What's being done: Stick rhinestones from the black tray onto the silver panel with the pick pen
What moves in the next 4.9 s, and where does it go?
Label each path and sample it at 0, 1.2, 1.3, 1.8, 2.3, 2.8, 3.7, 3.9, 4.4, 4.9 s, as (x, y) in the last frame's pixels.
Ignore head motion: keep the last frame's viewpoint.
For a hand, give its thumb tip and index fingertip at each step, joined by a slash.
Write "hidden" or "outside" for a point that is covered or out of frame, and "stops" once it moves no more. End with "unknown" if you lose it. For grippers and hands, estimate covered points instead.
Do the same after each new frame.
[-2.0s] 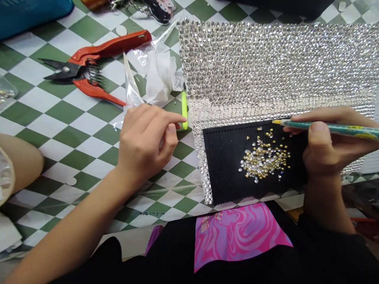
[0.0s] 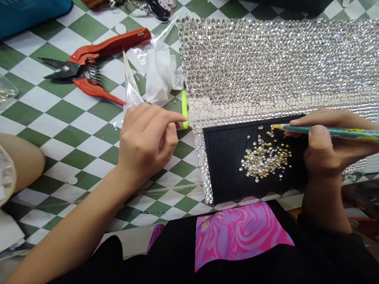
green pick pen with yellow tip: (333, 132) (284, 73) (298, 73) (324, 162) (337, 126) (283, 82) (328, 155) (328, 155) (292, 82) (291, 87)
right hand: (307, 125)/(295, 122) (227, 86)/(221, 97) (240, 87)/(231, 100) (285, 151)/(272, 144) (282, 119)/(270, 120) (221, 98)/(223, 108) (290, 143)/(278, 144) (291, 144)/(278, 144) (233, 95)/(225, 103) (231, 99)/(226, 109)

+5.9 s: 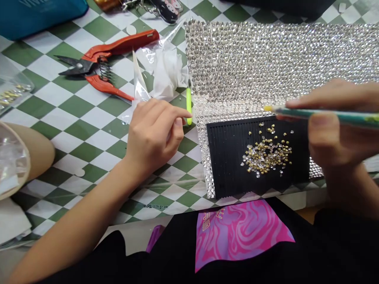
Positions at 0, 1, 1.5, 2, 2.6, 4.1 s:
green pick pen with yellow tip: (340, 118) (332, 139) (321, 164) (337, 134) (266, 80) (327, 143)
right hand: (295, 106)/(280, 102) (298, 130)/(285, 119) (289, 148)/(277, 141) (305, 127)/(292, 119) (230, 85)/(212, 90) (294, 133)/(284, 122)

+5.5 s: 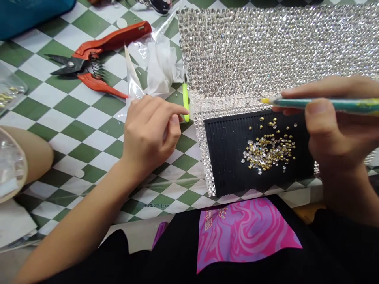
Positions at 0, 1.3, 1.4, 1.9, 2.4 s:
green pick pen with yellow tip: (338, 105) (339, 136) (337, 137) (346, 146) (349, 131)
right hand: (301, 92)/(276, 95) (307, 127)/(295, 116) (309, 130)/(296, 121) (316, 136)/(304, 126) (332, 118)/(316, 112)

